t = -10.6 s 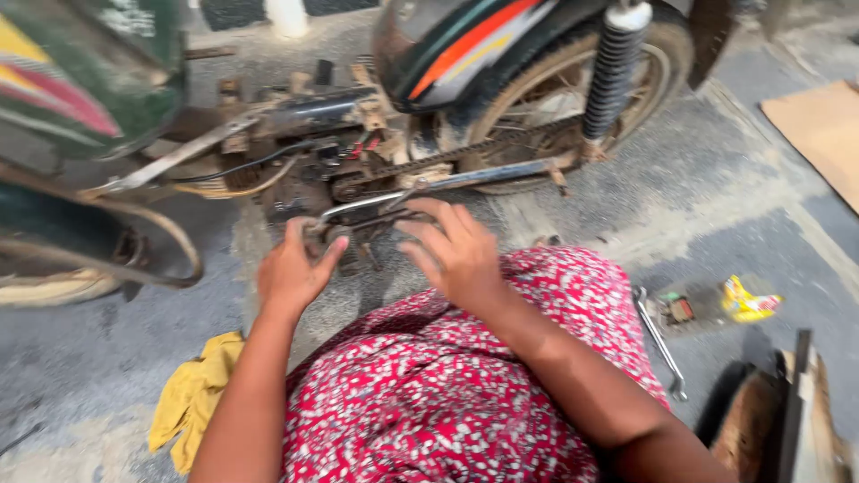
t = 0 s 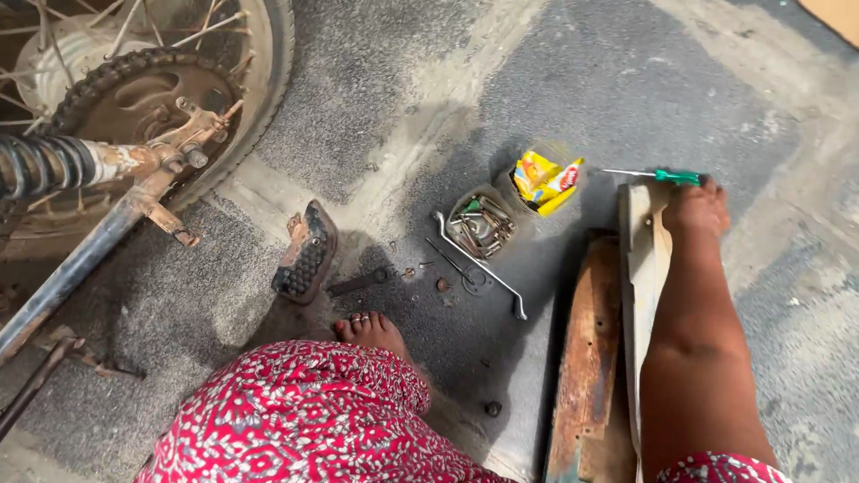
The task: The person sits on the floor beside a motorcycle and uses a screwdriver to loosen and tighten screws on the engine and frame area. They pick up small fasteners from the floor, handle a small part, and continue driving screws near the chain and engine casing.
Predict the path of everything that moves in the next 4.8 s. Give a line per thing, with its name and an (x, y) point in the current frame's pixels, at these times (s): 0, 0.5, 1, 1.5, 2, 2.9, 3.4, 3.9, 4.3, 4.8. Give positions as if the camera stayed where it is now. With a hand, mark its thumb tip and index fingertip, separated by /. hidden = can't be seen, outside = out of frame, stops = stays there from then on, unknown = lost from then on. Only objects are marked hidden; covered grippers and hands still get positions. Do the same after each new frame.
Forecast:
green-handled screwdriver: (658, 174) (641, 174) (684, 92) hidden hidden outside outside outside outside outside
right hand: (676, 200)/(682, 186) (645, 191)/(639, 182) (664, 116)/(694, 102) unknown

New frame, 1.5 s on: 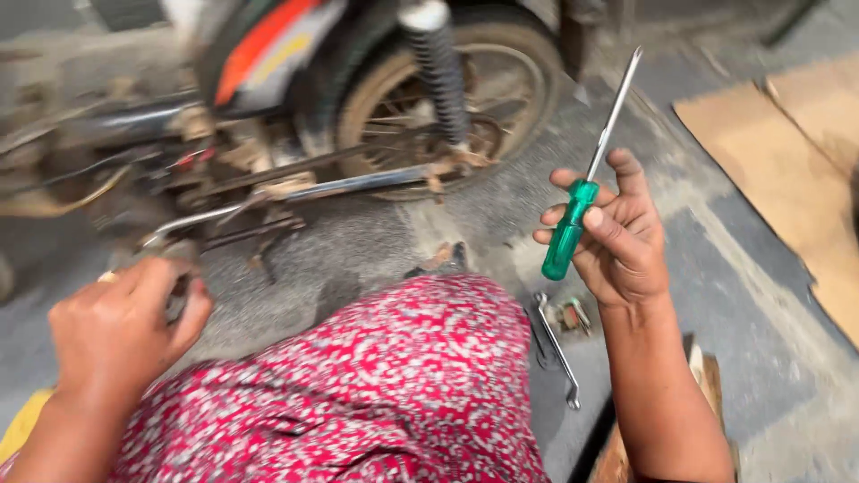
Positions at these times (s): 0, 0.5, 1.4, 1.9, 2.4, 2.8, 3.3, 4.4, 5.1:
green-handled screwdriver: (587, 184) (225, 106) (165, 199) (154, 200) (148, 201) (152, 199) (186, 219) (203, 240) (202, 240)
left hand: (196, 282)/(177, 279) (51, 285)/(29, 286) (132, 193)/(138, 182) (116, 191)/(118, 185) (109, 194)/(107, 190) (116, 192)/(127, 193) (152, 204)/(164, 198) (200, 221)/(210, 222) (199, 222)/(210, 224)
right hand: (590, 216)/(612, 156) (218, 148)/(209, 67) (193, 223)/(177, 199) (198, 227)/(183, 203) (197, 227)/(185, 200) (199, 215)/(203, 186) (213, 239)/(213, 212) (214, 281)/(212, 280) (213, 284)/(213, 280)

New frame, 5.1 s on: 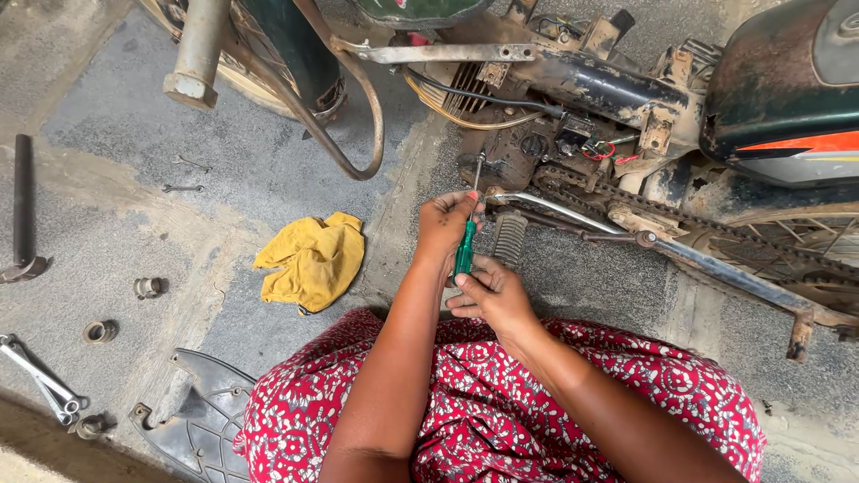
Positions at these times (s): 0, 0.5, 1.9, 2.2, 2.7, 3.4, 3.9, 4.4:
green-handled screwdriver: (471, 219) (475, 220) (476, 218) (481, 212) (479, 208) (475, 204) (478, 201) (484, 203)
left hand: (476, 192)/(480, 197) (475, 196)/(481, 204) (481, 240)/(469, 243) (476, 222)/(479, 233) (473, 220)/(463, 229) (471, 212)/(471, 227) (477, 213)/(470, 231) (477, 211)/(485, 228)
right hand: (459, 277)/(455, 263) (455, 278)/(463, 268) (458, 266)/(461, 257) (471, 258)/(467, 259) (457, 255)/(465, 249) (468, 254)/(457, 256) (458, 252)/(468, 248) (478, 240)/(463, 249)

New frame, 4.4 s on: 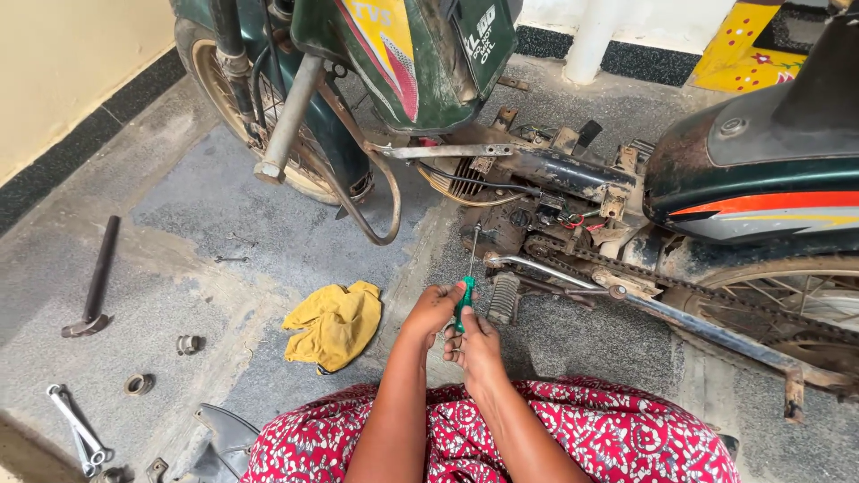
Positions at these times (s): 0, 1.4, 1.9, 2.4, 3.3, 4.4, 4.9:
left hand: (464, 285)/(472, 299) (445, 288)/(450, 300) (473, 303)/(453, 312) (459, 289)/(458, 307) (454, 283)/(463, 298) (458, 291)/(448, 296) (451, 282)/(463, 297)
right hand: (466, 309)/(454, 319) (459, 312)/(475, 314) (441, 325)/(469, 309) (448, 329)/(442, 326) (440, 324)/(439, 322) (443, 321)/(445, 316) (455, 311)/(445, 315)

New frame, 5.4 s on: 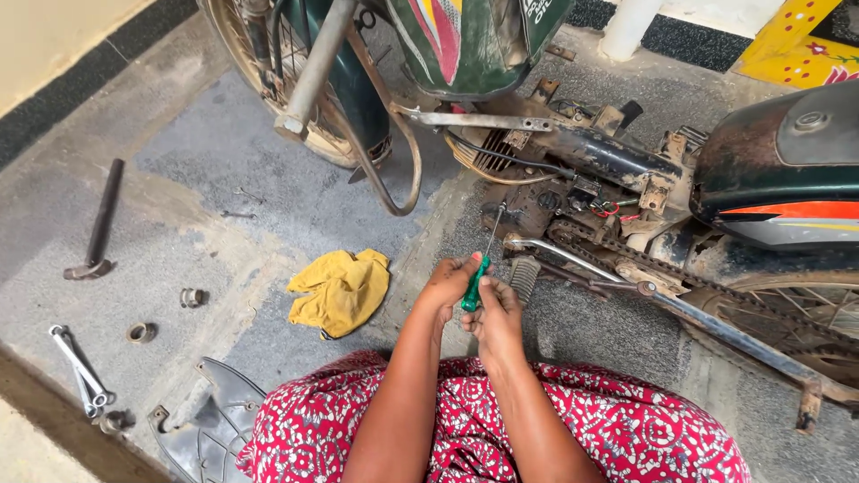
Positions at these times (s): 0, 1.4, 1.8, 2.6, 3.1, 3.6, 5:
green-handled screwdriver: (486, 258) (490, 269) (489, 266) (486, 265) (487, 251) (495, 257) (491, 277)
left hand: (480, 255)/(487, 271) (496, 272)/(486, 280) (491, 261)/(489, 282) (487, 257)/(480, 281) (494, 247)/(470, 239) (504, 258)/(479, 274) (492, 279)/(475, 294)
right hand: (481, 282)/(482, 284) (481, 292)/(480, 298) (490, 286)/(475, 292) (479, 286)/(472, 292) (491, 269)/(485, 264) (482, 294)/(479, 296) (474, 306)/(470, 304)

